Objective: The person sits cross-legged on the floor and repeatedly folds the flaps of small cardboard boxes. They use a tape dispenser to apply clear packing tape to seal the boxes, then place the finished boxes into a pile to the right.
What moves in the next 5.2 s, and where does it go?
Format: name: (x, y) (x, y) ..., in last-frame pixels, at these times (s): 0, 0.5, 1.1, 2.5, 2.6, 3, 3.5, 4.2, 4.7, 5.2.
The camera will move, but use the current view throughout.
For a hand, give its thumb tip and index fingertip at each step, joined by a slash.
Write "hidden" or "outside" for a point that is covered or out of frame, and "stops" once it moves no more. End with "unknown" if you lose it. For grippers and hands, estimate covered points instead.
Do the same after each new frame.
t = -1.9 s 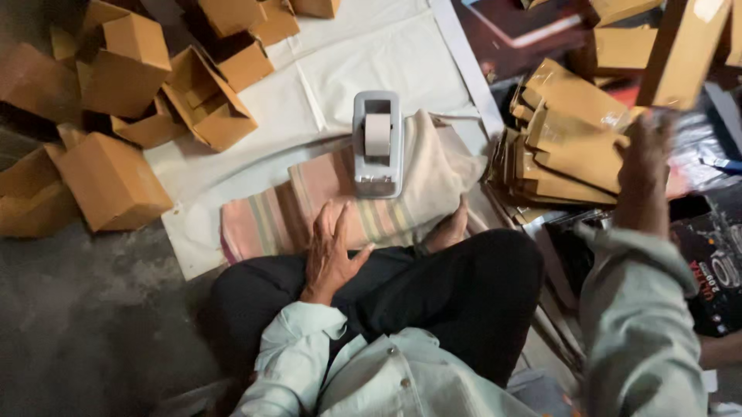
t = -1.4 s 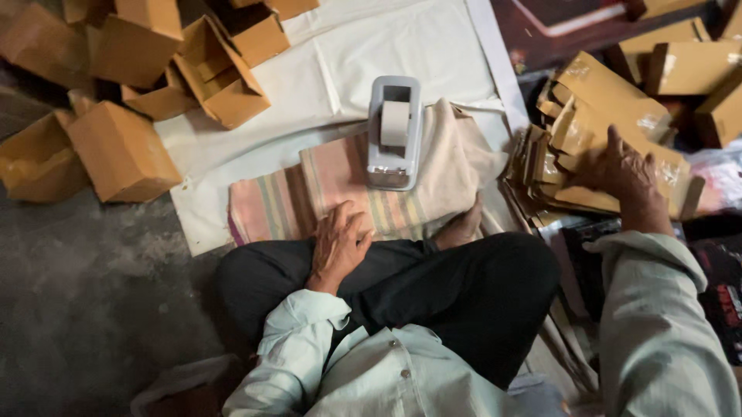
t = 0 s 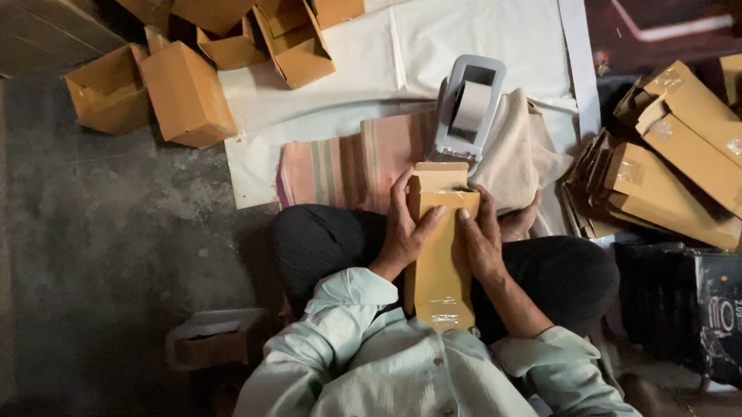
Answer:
small brown cardboard box: (443, 249) (450, 260) (447, 262) (444, 240) (446, 238) (446, 225) (451, 232) (447, 231) (453, 241) (448, 249)
left hand: (439, 208)/(413, 171) (437, 205)/(438, 208) (443, 207)/(446, 196) (454, 136)/(448, 143) (457, 134)/(447, 140) (459, 144)/(456, 154) (448, 171)/(435, 158) (448, 182)/(428, 176) (416, 140)/(445, 173) (440, 156)/(446, 173)
right hand: (464, 213)/(469, 192) (484, 207)/(474, 207) (475, 212)/(474, 204) (458, 179)/(448, 181) (458, 179)/(448, 182) (464, 167)/(454, 175) (469, 174)/(457, 174) (468, 178)/(464, 175) (469, 179)/(459, 177) (467, 187)/(460, 187)

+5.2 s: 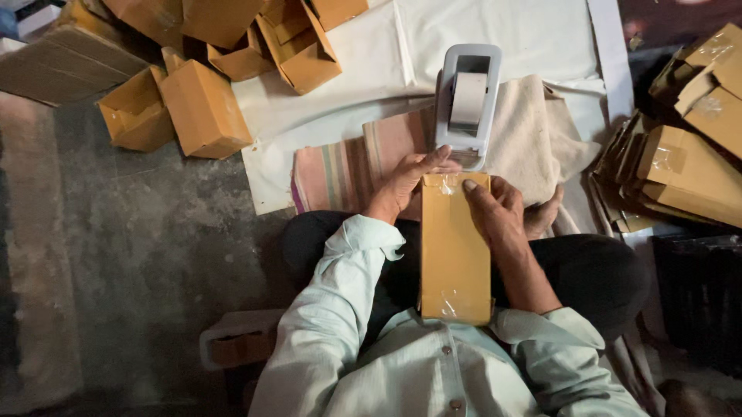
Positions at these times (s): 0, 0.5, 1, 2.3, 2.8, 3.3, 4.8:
small brown cardboard box: (456, 247) (452, 250) (454, 246) (453, 273) (452, 254) (476, 208) (480, 263)
left hand: (443, 152)/(454, 167) (466, 164)/(462, 176) (451, 174)/(450, 184) (463, 223)/(443, 220) (423, 193)/(413, 181) (403, 200)/(409, 207) (493, 210)/(489, 203)
right hand: (473, 182)/(467, 181) (468, 187)/(463, 189) (459, 198)/(458, 195) (463, 241)/(464, 230) (515, 202)/(483, 201) (490, 234)/(502, 212) (518, 216)/(534, 208)

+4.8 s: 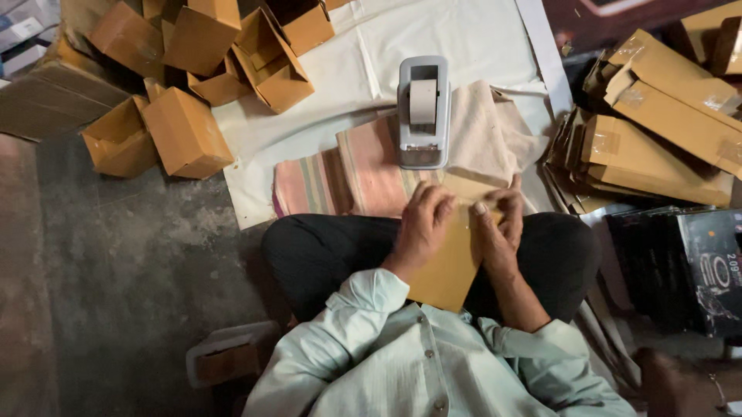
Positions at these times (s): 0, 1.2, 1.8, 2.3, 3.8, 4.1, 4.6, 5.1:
small brown cardboard box: (450, 249) (451, 261) (459, 255) (459, 256) (439, 214) (444, 211) (436, 192) (423, 177)
left hand: (455, 197)/(451, 192) (459, 209)/(460, 198) (490, 234)/(461, 181) (499, 280)/(471, 197) (398, 198)/(400, 196) (401, 192)/(398, 185) (378, 166)/(384, 172) (382, 189)/(375, 171)
right hand: (479, 204)/(492, 195) (471, 229)/(465, 203) (491, 231)/(475, 197) (493, 235)/(480, 203) (487, 188)/(489, 177) (495, 178)/(492, 179) (476, 166)/(486, 163) (472, 162)/(483, 161)

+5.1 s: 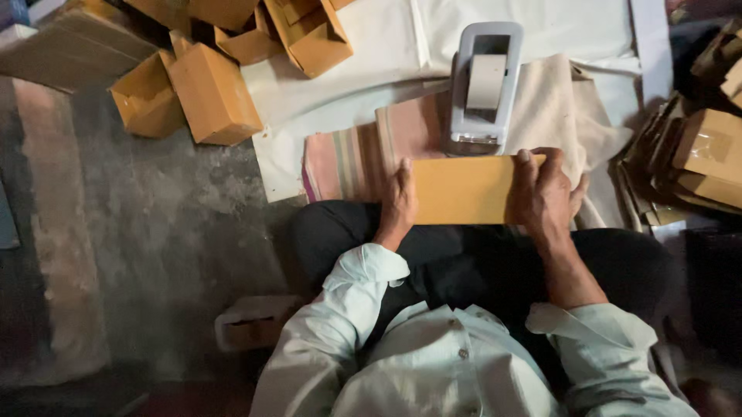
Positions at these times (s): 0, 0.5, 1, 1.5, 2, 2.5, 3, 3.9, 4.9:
small brown cardboard box: (466, 190) (463, 188) (462, 196) (553, 164) outside outside stops
small brown cardboard box: outside outside outside outside outside outside outside (485, 253) (463, 291)
left hand: (414, 176)/(408, 154) (416, 184)/(416, 190) (417, 156)/(409, 165) (394, 161)/(407, 159) (436, 184)/(426, 181) (436, 182)/(425, 180) (452, 179)/(445, 180) (505, 222)/(467, 159) (481, 212)/(464, 195)
right hand: (523, 158)/(537, 157) (531, 155)/(539, 158) (510, 164)/(521, 164) (582, 144)/(597, 135) outside (707, 134)/outside outside (508, 240)/(574, 190) (515, 224)/(533, 205)

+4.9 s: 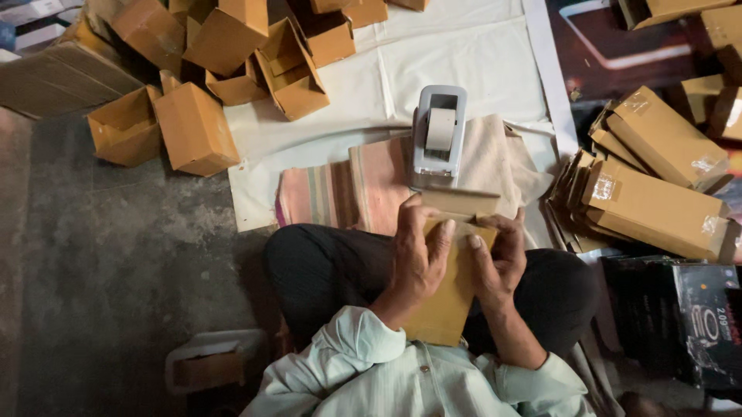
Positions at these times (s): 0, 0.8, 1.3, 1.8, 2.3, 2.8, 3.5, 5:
small brown cardboard box: (448, 272) (437, 279) (417, 257) (426, 247) (416, 241) (420, 235) (424, 241) (414, 266)
left hand: (452, 221)/(437, 209) (454, 252)/(426, 201) (434, 221)/(420, 210) (446, 204)/(434, 190) (443, 195)/(439, 191) (421, 191)/(424, 195) (426, 194)/(427, 193) (405, 219)/(400, 192)
right hand: (475, 239)/(488, 223) (468, 245)/(467, 241) (451, 215)/(454, 202) (448, 164)/(458, 171) (448, 195)/(449, 195) (445, 206)/(464, 209) (439, 212)/(437, 209) (413, 253)/(422, 237)

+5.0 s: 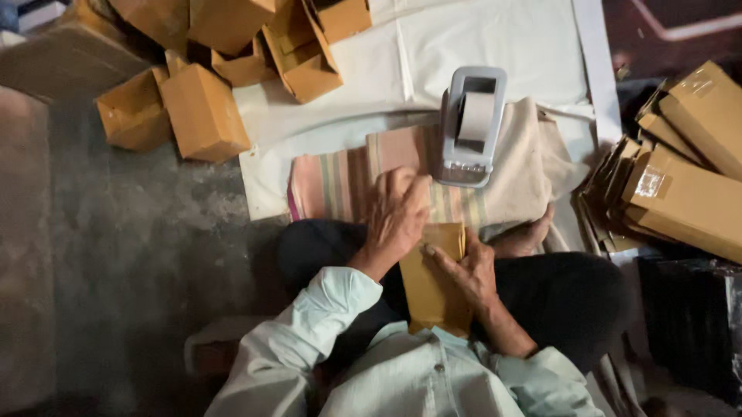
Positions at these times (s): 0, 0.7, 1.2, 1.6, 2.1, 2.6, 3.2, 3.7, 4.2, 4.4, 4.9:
small brown cardboard box: (436, 276) (457, 241) (461, 247) (452, 233) (456, 236) (459, 242) (439, 246) (433, 251) (425, 245) (429, 239) (461, 221)
left hand: (427, 215)/(423, 185) (424, 185)/(405, 189) (396, 215)/(401, 219) (389, 220)/(392, 217) (386, 217)/(394, 219) (394, 213)/(393, 209) (523, 273)/(507, 204) (509, 275)/(489, 204) (475, 274)/(452, 197) (471, 256)/(440, 194) (483, 219)/(464, 180)
right hand: (435, 252)/(445, 233) (473, 251)/(520, 221) (495, 239)/(550, 222) (515, 226)/(534, 215) (526, 209)/(518, 223) (533, 218)/(525, 220) (512, 232)/(514, 227) (490, 230)/(481, 210) (442, 251)/(484, 187) (436, 239)/(473, 198) (467, 213)/(495, 189)

